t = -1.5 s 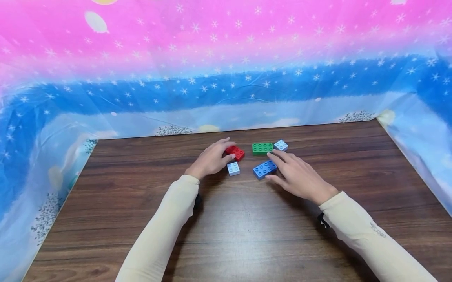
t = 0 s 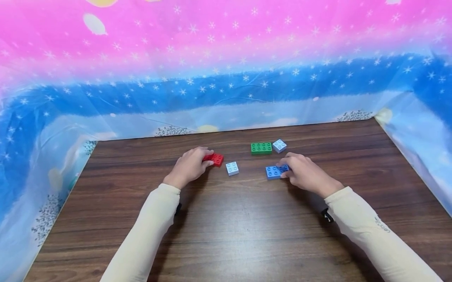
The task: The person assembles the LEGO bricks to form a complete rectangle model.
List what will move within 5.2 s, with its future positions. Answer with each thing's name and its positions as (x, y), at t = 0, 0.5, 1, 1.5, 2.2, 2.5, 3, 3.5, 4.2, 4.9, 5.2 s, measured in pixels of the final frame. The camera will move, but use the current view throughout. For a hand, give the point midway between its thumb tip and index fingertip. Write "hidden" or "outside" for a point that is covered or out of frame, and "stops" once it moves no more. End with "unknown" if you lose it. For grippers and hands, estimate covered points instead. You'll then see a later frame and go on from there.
red 2x4 brick: (214, 159) (209, 166) (211, 178) (226, 182) (237, 182) (238, 182) (242, 182) stops
blue 2x4 brick: (278, 171) (278, 173) (278, 177) (273, 180) (268, 181) stops
left hand: (210, 157) (205, 166) (207, 176) (221, 180) (230, 180) (232, 179) (235, 179) (236, 180) (235, 179) (234, 175) (234, 172)
right hand: (273, 169) (274, 172) (272, 175) (272, 178) (267, 179) (266, 178) (265, 178) (265, 178) (264, 175) (267, 156) (265, 150)

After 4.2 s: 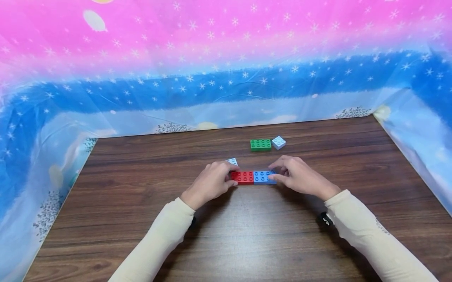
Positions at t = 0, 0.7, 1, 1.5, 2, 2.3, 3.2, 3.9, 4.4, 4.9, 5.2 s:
green 2x4 brick: (261, 145) (261, 145) (261, 145) (261, 145) (259, 144) (259, 146) (259, 157) (256, 166) (254, 169) stops
left hand: (235, 175) (234, 171) (234, 168) (235, 163) (235, 162) (235, 162) (236, 159) (241, 162) (242, 167) (243, 170) (242, 171)
right hand: (263, 171) (266, 153) (264, 147) (261, 143) (257, 144) (258, 145) (258, 156) (256, 164) (255, 167) stops

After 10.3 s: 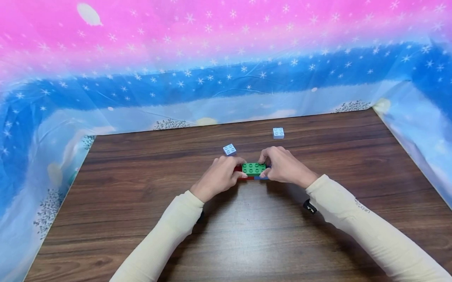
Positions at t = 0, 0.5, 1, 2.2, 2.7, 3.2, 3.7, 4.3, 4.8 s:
pale blue 2x2 brick: (278, 133) (278, 133) (278, 133) (278, 133) (279, 133) (279, 134) (277, 139) (274, 151) (272, 160)
right hand: (254, 169) (255, 169) (254, 169) (274, 138) (273, 132) (274, 133) (273, 138) (270, 150) (268, 158)

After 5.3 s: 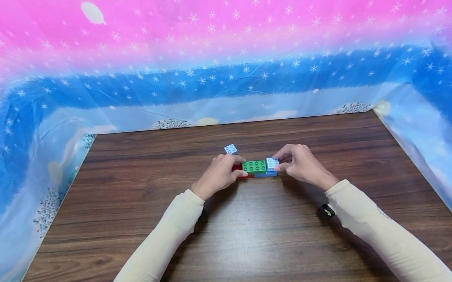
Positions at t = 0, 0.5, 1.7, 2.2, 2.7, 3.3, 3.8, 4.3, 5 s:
left hand: (242, 166) (242, 166) (242, 166) (242, 166) (242, 166) (242, 165) (236, 159) (228, 151) (228, 148)

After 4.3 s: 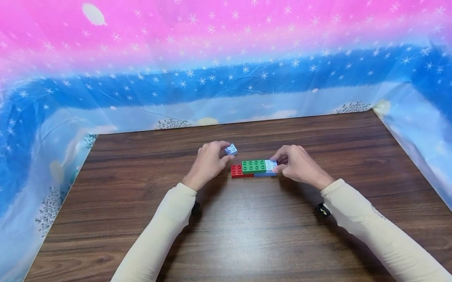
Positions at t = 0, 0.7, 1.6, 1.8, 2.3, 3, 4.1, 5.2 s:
pale blue 2x2 brick: (231, 150) (230, 149) (230, 149) (229, 150) (229, 155) (233, 164) (236, 167) (236, 165)
left hand: (228, 150) (228, 148) (227, 149) (227, 149) (226, 154) (230, 162) stops

